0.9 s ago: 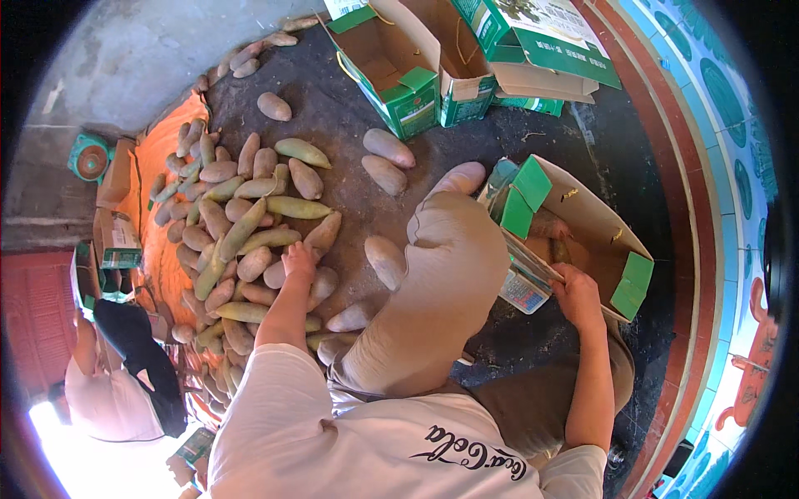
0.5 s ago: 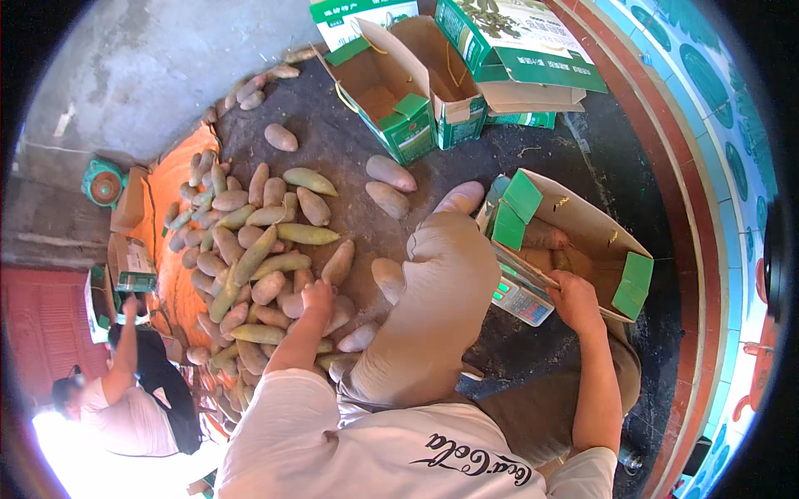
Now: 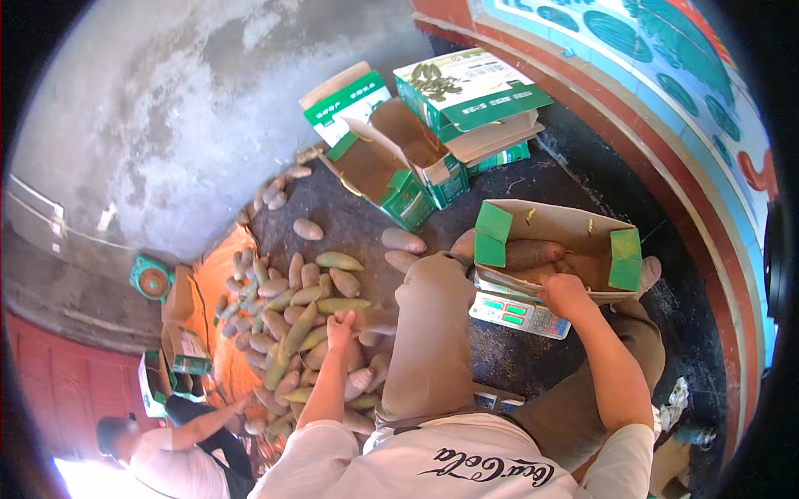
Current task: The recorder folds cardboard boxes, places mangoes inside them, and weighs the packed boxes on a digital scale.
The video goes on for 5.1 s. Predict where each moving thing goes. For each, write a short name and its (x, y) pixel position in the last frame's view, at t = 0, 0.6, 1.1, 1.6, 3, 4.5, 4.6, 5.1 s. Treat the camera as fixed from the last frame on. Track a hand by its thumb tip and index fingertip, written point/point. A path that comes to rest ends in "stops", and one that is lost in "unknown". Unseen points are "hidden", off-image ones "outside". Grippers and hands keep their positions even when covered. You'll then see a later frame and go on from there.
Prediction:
tapered brownish mango: (373, 322) (510, 210) (540, 256) stops
plump brown mango: (411, 326) (411, 326) (411, 326) (411, 326) (421, 335) (546, 240) (564, 249) (599, 263)
left hand: (355, 311)/(344, 312) (478, 189)/(469, 176) (393, 268)/(389, 260) (431, 342)/(435, 330) (431, 356)/(408, 337) (543, 245)/(523, 218) (561, 249)/(544, 226) (460, 214)/(461, 198)
right hand: (543, 295)/(548, 288) (539, 286)/(536, 282) (539, 292)/(541, 287) (543, 297)/(545, 290) (547, 297)/(546, 288) (534, 292)/(531, 287) stops

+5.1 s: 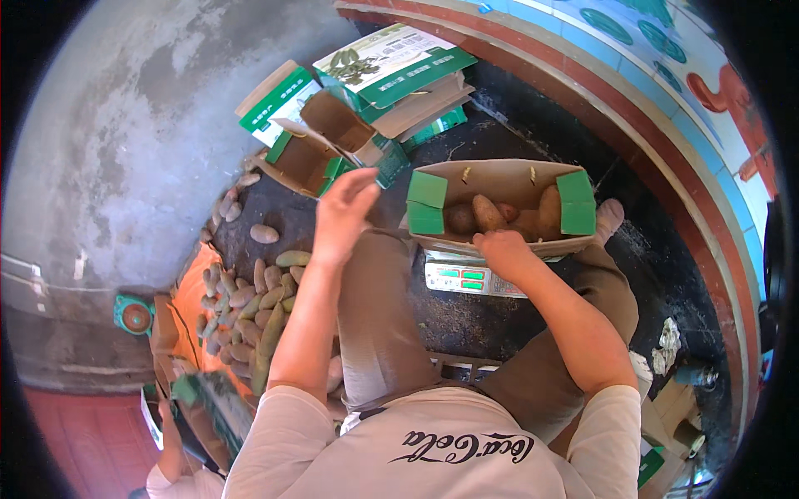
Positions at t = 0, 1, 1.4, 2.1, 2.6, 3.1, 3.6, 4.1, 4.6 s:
long pinkish-brown mango: (333, 375) (333, 375) (330, 381) (325, 331) (370, 190) (515, 217) stops
left hand: (378, 192)/(378, 176) (366, 363)/(359, 347) (351, 367)/(347, 359) (325, 332)/(308, 325) (359, 198)/(336, 174) (354, 197)/(347, 181) (357, 335)/(350, 329) (372, 363)/(368, 343) (376, 361)/(374, 353)

